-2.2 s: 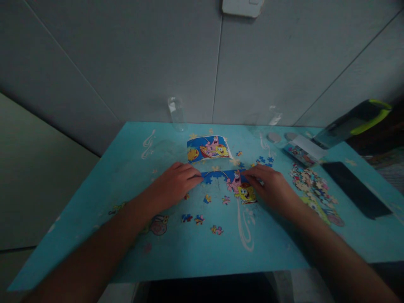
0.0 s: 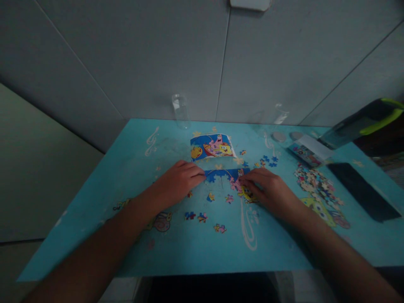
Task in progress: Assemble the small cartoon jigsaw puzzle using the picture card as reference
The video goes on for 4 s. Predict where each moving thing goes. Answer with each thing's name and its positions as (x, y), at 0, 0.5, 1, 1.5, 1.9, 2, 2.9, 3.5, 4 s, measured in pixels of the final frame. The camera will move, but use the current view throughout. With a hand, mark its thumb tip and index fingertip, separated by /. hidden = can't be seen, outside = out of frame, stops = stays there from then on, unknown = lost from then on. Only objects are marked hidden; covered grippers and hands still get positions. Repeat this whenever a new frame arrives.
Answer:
left hand: (199, 180)/(207, 179) (199, 181)/(206, 179) (198, 180)/(207, 176) (178, 163)/(186, 161) (216, 186)/(219, 176) (218, 185)/(222, 174) (213, 176)/(221, 167) (219, 177)/(225, 172) (215, 185)/(219, 174)
right hand: (247, 182)/(239, 182) (247, 183)/(239, 183) (247, 182)/(239, 182) (248, 180)/(241, 178) (237, 182)/(230, 179) (236, 183)/(228, 181) (261, 168)/(251, 165) (262, 175)/(254, 170) (256, 185)/(248, 178)

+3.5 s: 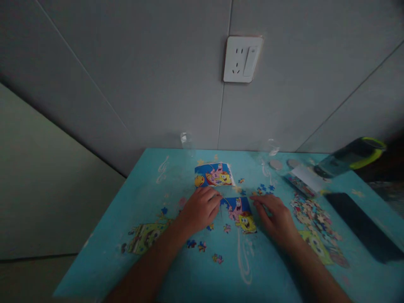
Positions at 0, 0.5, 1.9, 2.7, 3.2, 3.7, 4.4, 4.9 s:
left hand: (219, 205)/(224, 200) (215, 213)/(219, 202) (221, 214)/(222, 203) (228, 226)/(224, 205) (228, 226)/(228, 205) (227, 217)/(230, 207) (188, 242)/(192, 232) (158, 223)/(159, 209)
right hand: (258, 205)/(251, 200) (252, 215)/(244, 209) (247, 254)/(239, 248) (250, 246)/(240, 232) (244, 240)/(237, 223) (243, 240)/(236, 222) (241, 267)/(231, 255) (219, 259)/(217, 254)

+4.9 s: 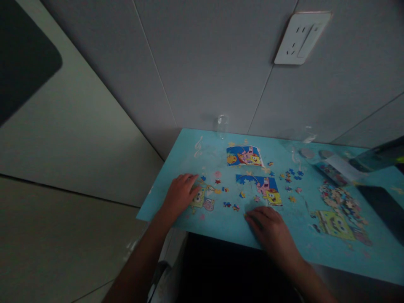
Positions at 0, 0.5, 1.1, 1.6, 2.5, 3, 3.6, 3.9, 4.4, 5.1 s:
dark red puzzle piece: (218, 182) (218, 182) (218, 182) (218, 182) (264, 195) (267, 202) (266, 203) (265, 203) (265, 208) (259, 220)
left hand: (200, 187)/(200, 177) (205, 184)/(205, 181) (206, 185)/(207, 179) (218, 184)/(219, 181) (265, 201)/(268, 197) (264, 216)/(273, 206) (266, 216)/(272, 207) (265, 216)/(271, 206) (267, 217)/(270, 210) (265, 242)/(265, 228)
right hand: (250, 219)/(247, 216) (240, 214)/(237, 214) (251, 220)/(244, 215) (288, 207)/(282, 199) (291, 203)/(284, 198) (290, 203)/(283, 198) (289, 203)/(283, 198) stops

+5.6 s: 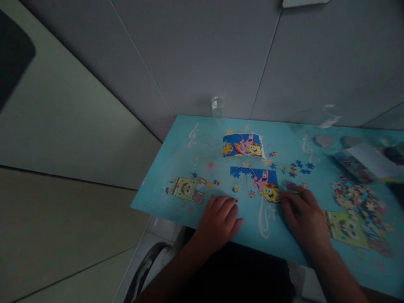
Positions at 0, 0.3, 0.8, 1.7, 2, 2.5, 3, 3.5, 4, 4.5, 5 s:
blue, yellow and red puzzle piece: (225, 200) (225, 200) (225, 200) (223, 201) (223, 202) (261, 207) (255, 193) (247, 186) (248, 180) (253, 181) (253, 183)
left hand: (243, 221)/(240, 210) (211, 189)/(214, 180) (209, 186)/(213, 181) (211, 187)/(215, 180) (211, 187)/(214, 180) (211, 187)/(214, 180) (240, 201)/(246, 189) (248, 191)/(251, 185) (248, 183)/(252, 177) (251, 184)/(255, 178) (251, 186)/(254, 181)
right hand: (285, 201)/(281, 194) (284, 201)/(281, 194) (265, 210)/(259, 199) (224, 202)/(219, 195) (224, 206)/(223, 207) (266, 211)/(263, 206) (261, 191)/(260, 188) (284, 196)/(279, 190) stops

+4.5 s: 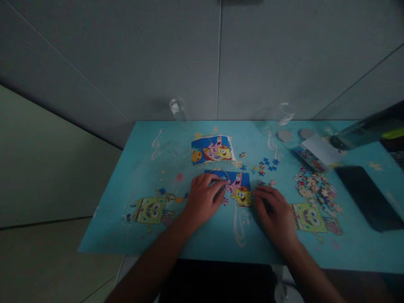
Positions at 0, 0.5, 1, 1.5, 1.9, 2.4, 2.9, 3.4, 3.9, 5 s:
left hand: (223, 191)/(227, 184) (224, 192)/(226, 187) (224, 195)/(224, 190) (222, 194)/(222, 189) (225, 190)/(223, 184) (226, 190)/(226, 183) (224, 194)/(228, 190) (220, 192)/(225, 189) (215, 185)/(221, 173) (211, 185)/(220, 176)

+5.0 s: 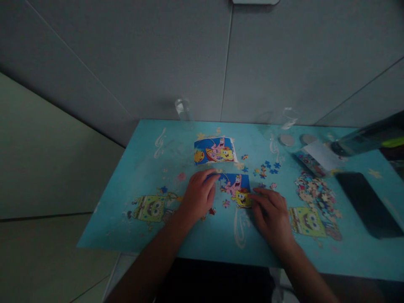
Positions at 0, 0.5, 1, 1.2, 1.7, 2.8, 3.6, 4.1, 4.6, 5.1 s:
left hand: (213, 185)/(222, 177) (211, 185)/(218, 180) (213, 187)/(220, 184) (212, 186)/(219, 183) (210, 185)/(215, 183) (203, 182)/(208, 179) (205, 184)/(211, 182) (205, 184)/(211, 182) (207, 186)/(213, 184) (207, 187)/(213, 184)
right hand: (255, 204)/(249, 198) (256, 203)/(250, 198) (256, 203)/(250, 198) (256, 202)/(250, 197) (256, 202)/(250, 197) (257, 202)/(250, 197) (272, 200)/(266, 190) (275, 190)/(274, 185) (271, 192)/(271, 187) (271, 191)/(271, 187)

